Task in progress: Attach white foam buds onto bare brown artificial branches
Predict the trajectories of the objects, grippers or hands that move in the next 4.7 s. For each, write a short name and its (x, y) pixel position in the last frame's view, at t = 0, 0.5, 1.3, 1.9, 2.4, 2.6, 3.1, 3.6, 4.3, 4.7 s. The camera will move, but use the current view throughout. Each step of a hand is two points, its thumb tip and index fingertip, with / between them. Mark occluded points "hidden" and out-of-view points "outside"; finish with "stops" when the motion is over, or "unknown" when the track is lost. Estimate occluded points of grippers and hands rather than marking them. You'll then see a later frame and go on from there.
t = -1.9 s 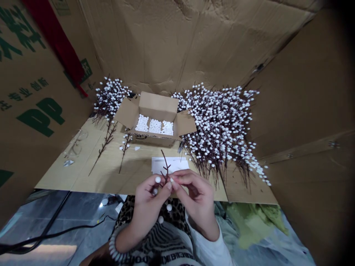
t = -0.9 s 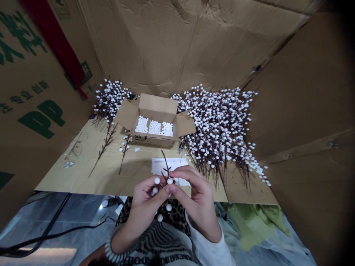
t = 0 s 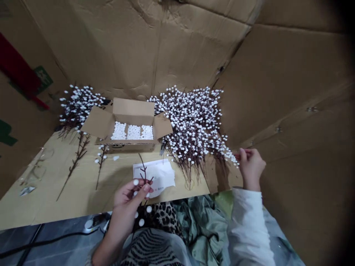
brown branch with white buds: (143, 188) (135, 188) (129, 185) (131, 184) (136, 186) (137, 186) (137, 186) (137, 186) (144, 187) (145, 187)
thin glue pick: hidden hidden hidden hidden (162, 175) (158, 175) (158, 174) (164, 172) (154, 184) (155, 183)
left hand: (151, 186)/(148, 186) (142, 177)/(135, 176) (136, 175)/(130, 173) (137, 174)/(132, 173) (142, 178)/(140, 178) (142, 178)/(140, 179) (143, 178)/(141, 179) (143, 179)/(141, 180) (149, 187)/(145, 190) (150, 187)/(146, 190)
right hand: (241, 149)/(239, 151) (237, 152)/(242, 146) (238, 152)/(237, 154) (185, 169)/(182, 168) (164, 175)/(161, 176) (160, 177)/(157, 177) (160, 174)/(157, 174) (166, 173)/(165, 174) (160, 187)/(155, 184) (162, 185)/(157, 183)

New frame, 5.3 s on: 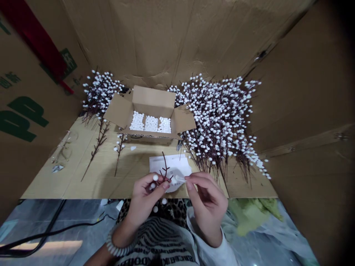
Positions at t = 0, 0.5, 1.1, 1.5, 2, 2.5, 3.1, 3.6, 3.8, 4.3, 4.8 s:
brown branch with white buds: (164, 183) (163, 183) (163, 184) (161, 183) (155, 181) (150, 186) (144, 185) (140, 180) (142, 175) stops
thin glue pick: (182, 180) (181, 176) (177, 178) (175, 167) (187, 111) hidden hidden hidden hidden hidden hidden
left hand: (169, 184)/(164, 186) (169, 184)/(164, 185) (168, 185)/(164, 186) (166, 182)/(162, 185) (161, 180)/(157, 183) (156, 184)/(150, 189) (149, 181)/(145, 186) (147, 175)/(142, 177) (148, 170)/(142, 171) stops
right hand: (187, 183)/(184, 182) (185, 177)/(182, 179) (184, 181)/(181, 181) (179, 169)/(175, 169) (188, 117)/(184, 113) (154, 130)/(153, 126) (144, 130)/(144, 122) (146, 120)/(147, 117) (151, 113)/(151, 112) (156, 104)/(154, 105) (154, 109)/(154, 108)

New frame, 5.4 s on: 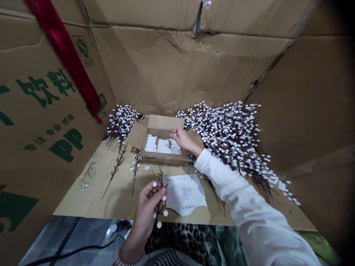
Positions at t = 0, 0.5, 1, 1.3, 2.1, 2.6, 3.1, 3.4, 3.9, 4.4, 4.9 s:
brown branch with white buds: (161, 194) (169, 198) (176, 199) (177, 200) stops
white foam bud: (175, 132) (188, 182) (188, 190) (187, 192) (184, 193) (187, 193) (187, 193) stops
white foam bud: hidden hidden hidden hidden hidden hidden hidden (198, 185) (199, 188) (205, 194) (202, 195)
left hand: (167, 187)/(163, 189) (175, 193)/(171, 196) (182, 195)/(178, 196) (184, 196)/(179, 198) (182, 196)/(177, 197) (183, 195)/(180, 200) (185, 197)/(180, 200) stops
right hand: (170, 134)/(173, 134) (191, 173)/(193, 180) (190, 182)/(192, 192) (189, 182)/(192, 193) (186, 185)/(189, 195) (194, 182)/(191, 191) (205, 178)/(202, 178) (198, 185)/(197, 173) (199, 189)/(202, 188) (205, 195)/(208, 194) (201, 196)/(207, 193)

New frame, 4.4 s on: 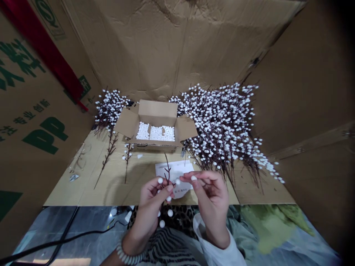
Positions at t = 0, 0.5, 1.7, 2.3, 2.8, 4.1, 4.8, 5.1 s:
brown branch with white buds: (168, 188) (167, 188) (169, 190) (169, 191) (167, 192) (165, 189) (145, 183) (142, 183)
white foam bud: (194, 179) (191, 180) (176, 186) (174, 187) hidden hidden hidden hidden
left hand: (176, 185)/(169, 186) (175, 184)/(169, 186) (177, 189)/(170, 196) (175, 189)/(170, 196) (174, 189)/(168, 197) (168, 186)/(165, 182) (148, 175)/(146, 175) (145, 174)/(143, 175)
right hand: (194, 180)/(197, 179) (190, 181)/(196, 178) (176, 186)/(171, 185) (177, 187)/(169, 188) (177, 190)/(169, 192) (171, 196)/(166, 196) (155, 133)/(154, 130) unknown

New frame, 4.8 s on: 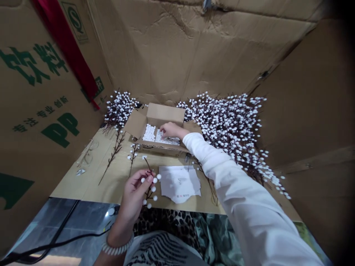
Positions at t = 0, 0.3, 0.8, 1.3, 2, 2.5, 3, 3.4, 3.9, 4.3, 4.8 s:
brown branch with white buds: (151, 183) (148, 182) (155, 186) (155, 189) (160, 185) (164, 185) (152, 182) (151, 182) (157, 183) (164, 187) (165, 188)
white foam bud: hidden hidden hidden hidden (177, 158) (181, 167) (177, 120) (176, 133) (175, 154) (173, 179) (180, 178)
left hand: (155, 175)/(152, 176) (152, 174)/(149, 175) (161, 176)/(158, 176) (161, 178)/(159, 181) (163, 178)/(163, 180) (166, 178)/(168, 179) (154, 172)/(153, 173) (153, 173)/(152, 174) (159, 177)/(160, 178) (165, 182)/(169, 183) (167, 183)/(170, 184)

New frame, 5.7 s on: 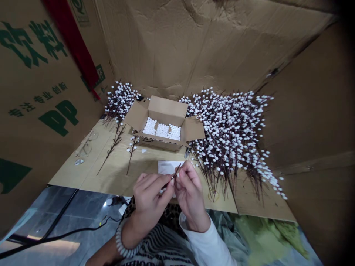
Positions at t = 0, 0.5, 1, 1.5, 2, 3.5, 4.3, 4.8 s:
brown branch with white buds: (168, 186) (168, 186) (168, 186) (168, 186) (168, 185) (180, 204) (181, 206) (178, 201)
left hand: (171, 179)/(174, 181) (172, 180)/(176, 183) (171, 179)/(176, 183) (170, 180)/(174, 184) (170, 179)/(174, 182) (188, 198)/(187, 205) (190, 201)/(187, 205) (187, 194)/(186, 198)
right hand: (180, 168)/(183, 176) (180, 169)/(182, 177) (179, 170)/(181, 178) (177, 169)/(180, 179) (177, 169)/(179, 181) (184, 187)/(186, 182) (186, 194)/(188, 194) (190, 185)/(188, 181)

